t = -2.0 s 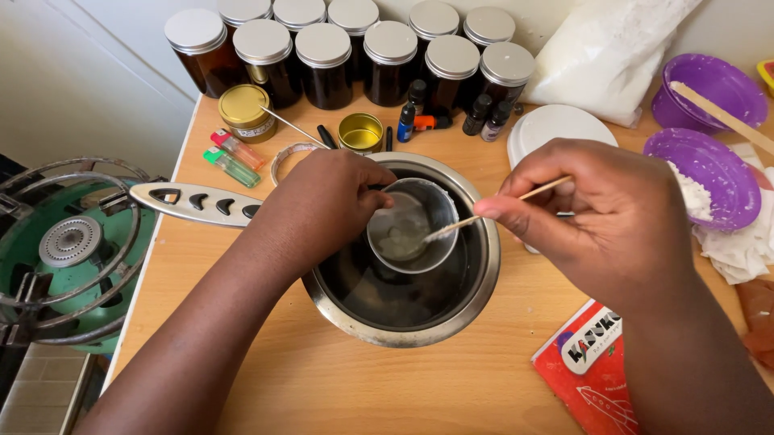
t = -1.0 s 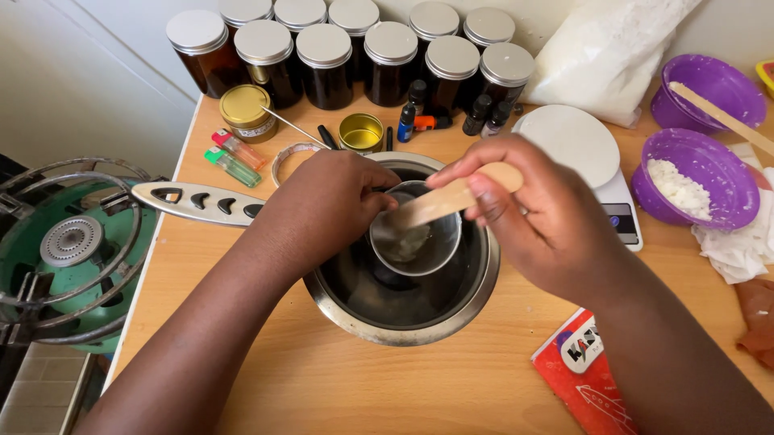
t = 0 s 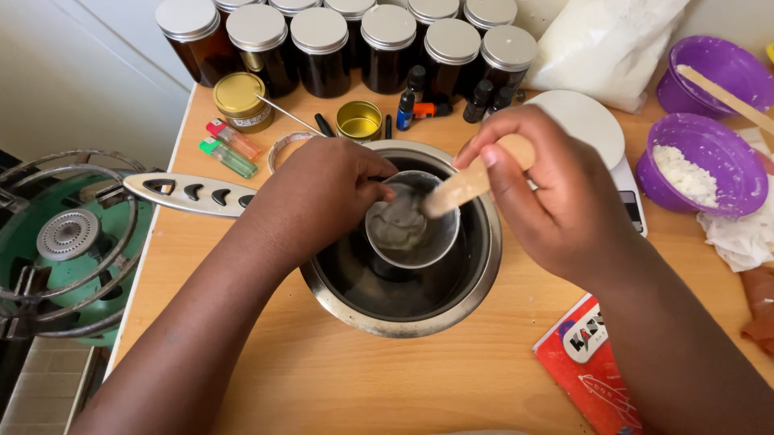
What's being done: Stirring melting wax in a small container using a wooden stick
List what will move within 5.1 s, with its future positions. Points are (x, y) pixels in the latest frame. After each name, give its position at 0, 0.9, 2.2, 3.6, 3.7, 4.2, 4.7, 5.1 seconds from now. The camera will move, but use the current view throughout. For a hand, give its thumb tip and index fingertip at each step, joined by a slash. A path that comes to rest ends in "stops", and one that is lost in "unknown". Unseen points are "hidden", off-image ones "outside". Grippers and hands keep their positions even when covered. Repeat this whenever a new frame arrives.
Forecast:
flat wooden stirring stick: (476, 178) (454, 200) (611, 108) (563, 127) (582, 122) (497, 167) (503, 136) (559, 110)
left hand: (386, 192)/(371, 197) (388, 195)/(361, 201) (380, 195)/(362, 200) (376, 197)/(350, 200) (377, 195)/(348, 199) (382, 194)/(357, 201) (378, 193)/(352, 201) (378, 194)/(350, 198)
right hand: (489, 151)/(472, 152) (461, 173)/(445, 177) (693, 30)/(685, 40) (605, 85)/(607, 83) (633, 83)/(637, 76) (518, 149)/(531, 137) (529, 89)/(536, 95) (596, 46)/(613, 63)

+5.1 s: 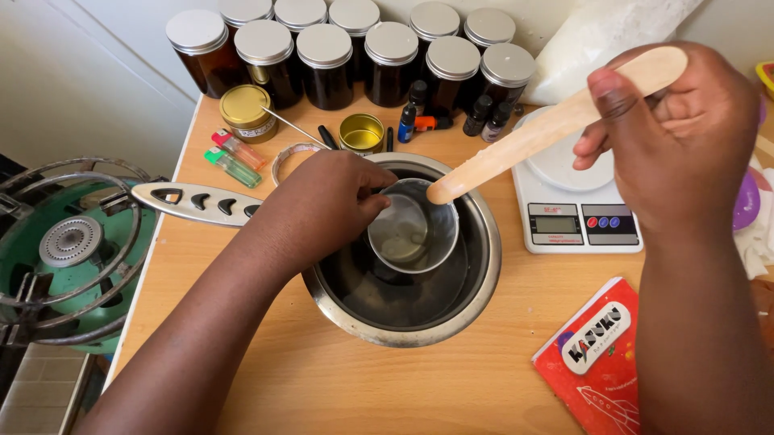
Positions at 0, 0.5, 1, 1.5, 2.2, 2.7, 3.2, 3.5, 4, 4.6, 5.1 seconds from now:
flat wooden stirring stick: (556, 124) (587, 143) (569, 145) (495, 157) (551, 123) (570, 128) (541, 148) (493, 156) (559, 115) (585, 136) (575, 144)
left hand: (381, 204)/(354, 207) (385, 201)/(356, 206) (384, 200)/(357, 206) (382, 204)/(368, 210) (381, 202)/(362, 209) (383, 202)/(356, 208) (384, 202)/(358, 208) (383, 203)/(392, 199) (383, 207)/(373, 215) (382, 196)/(352, 203) (383, 194)/(355, 202)
right hand: (591, 65)/(608, 82) (665, 124)/(650, 98) (644, 110)/(623, 99) (545, 89)/(549, 103) (621, 51)/(624, 64) (658, 49)/(648, 76) (622, 64)/(594, 86) (543, 85)/(544, 103) (642, 34)/(643, 55) (684, 73)/(659, 67) (631, 121)/(641, 95)

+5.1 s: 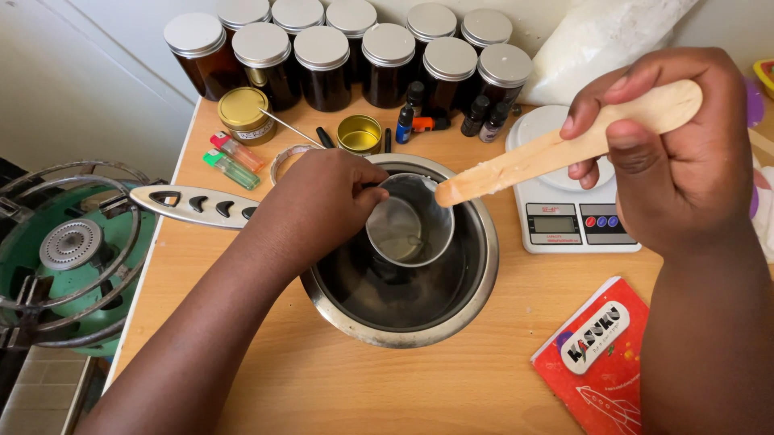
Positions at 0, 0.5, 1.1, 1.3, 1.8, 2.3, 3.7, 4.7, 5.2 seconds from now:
flat wooden stirring stick: (568, 145) (570, 155) (529, 172) (518, 171) (450, 203) (438, 211) (463, 207) (449, 206) (466, 197)
small metal wax cup: (410, 220) (409, 219) (410, 222) (411, 224) (413, 228) (411, 228) (412, 243) (412, 235) (412, 236)
left hand: (380, 195)/(352, 204) (379, 192)/(356, 204) (383, 197)/(353, 205) (381, 195)/(356, 208) (388, 199)/(386, 198) (390, 201)/(392, 191) (390, 221)/(392, 210) (392, 211)/(393, 196) (392, 213)/(392, 200)
right hand: (623, 121)/(634, 95) (655, 133)/(637, 99) (555, 181)/(572, 139) (565, 172)/(557, 139) (467, 202)/(469, 196) (460, 195)/(440, 160) (470, 181)/(450, 157) (466, 181)/(450, 164) (476, 172)/(461, 163)

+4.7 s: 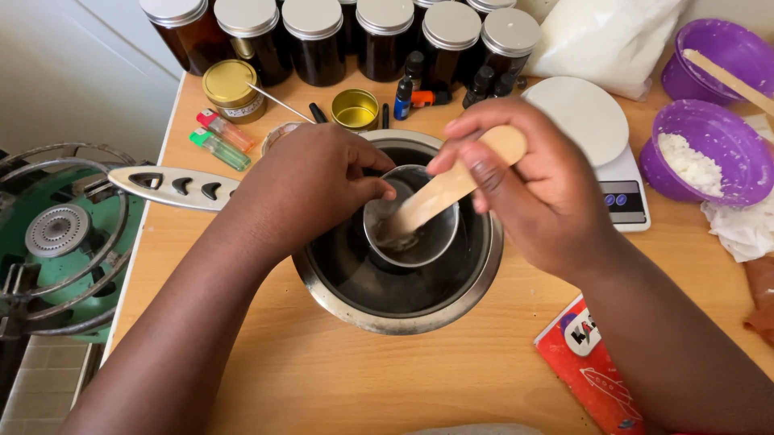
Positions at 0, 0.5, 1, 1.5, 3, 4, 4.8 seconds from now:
flat wooden stirring stick: (451, 185) (471, 173) (472, 178) (463, 186) (454, 180) (471, 175) (463, 185)
right hand: (470, 156)/(453, 138) (482, 146)/(465, 136) (475, 149)/(461, 139) (464, 154)/(451, 147) (472, 152)/(459, 140) (476, 144)/(462, 137) (465, 162)/(449, 152)

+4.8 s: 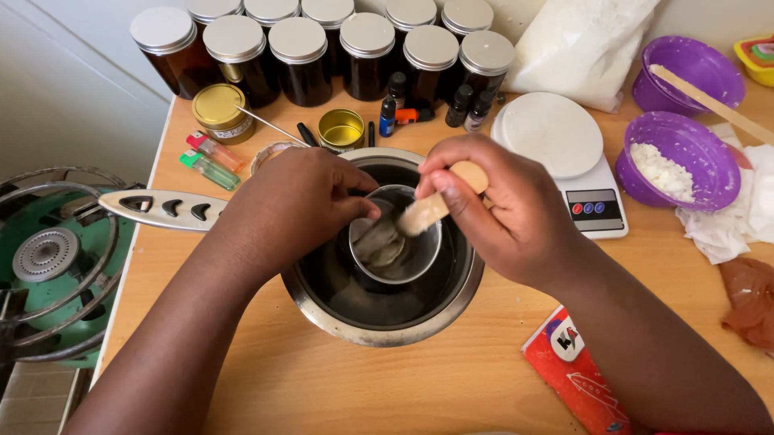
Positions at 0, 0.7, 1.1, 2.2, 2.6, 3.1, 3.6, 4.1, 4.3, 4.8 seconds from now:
flat wooden stirring stick: (440, 201) (440, 201) (439, 191) (473, 181) (475, 157) (549, 121) (441, 191) (427, 222) (442, 198) (417, 225)
left hand: (373, 211)/(374, 195) (372, 210)/(374, 193) (373, 211)/(374, 196) (369, 205)/(371, 195) (364, 203)/(359, 205) (366, 202)/(371, 186) (369, 203)/(371, 186) (370, 207)/(375, 192) stops
right hand: (440, 179)/(426, 170) (443, 174)/(429, 164) (449, 161)/(437, 153) (501, 156)/(485, 150) (501, 117)/(497, 112) (594, 67)/(603, 61) (469, 177)/(452, 160) (436, 208)/(416, 195) (454, 181)/(437, 174) (428, 207)/(412, 200)

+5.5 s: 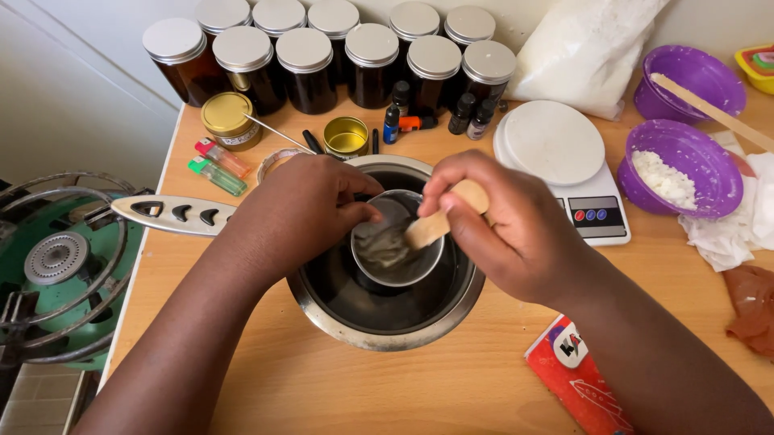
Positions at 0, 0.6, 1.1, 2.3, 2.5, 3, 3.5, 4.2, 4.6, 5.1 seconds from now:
flat wooden stirring stick: (444, 216) (447, 215) (435, 197) (460, 184) (499, 160) (490, 171) (517, 146) (501, 142) (541, 151) (504, 176)
right hand: (446, 200)/(430, 197) (449, 195)/(432, 196) (458, 162)/(444, 158) (490, 158)/(483, 153) (540, 120)/(545, 109) (526, 114)/(504, 121) (570, 71)/(552, 89) (555, 81)/(558, 83) (592, 107)/(576, 91) (519, 185)/(530, 149)

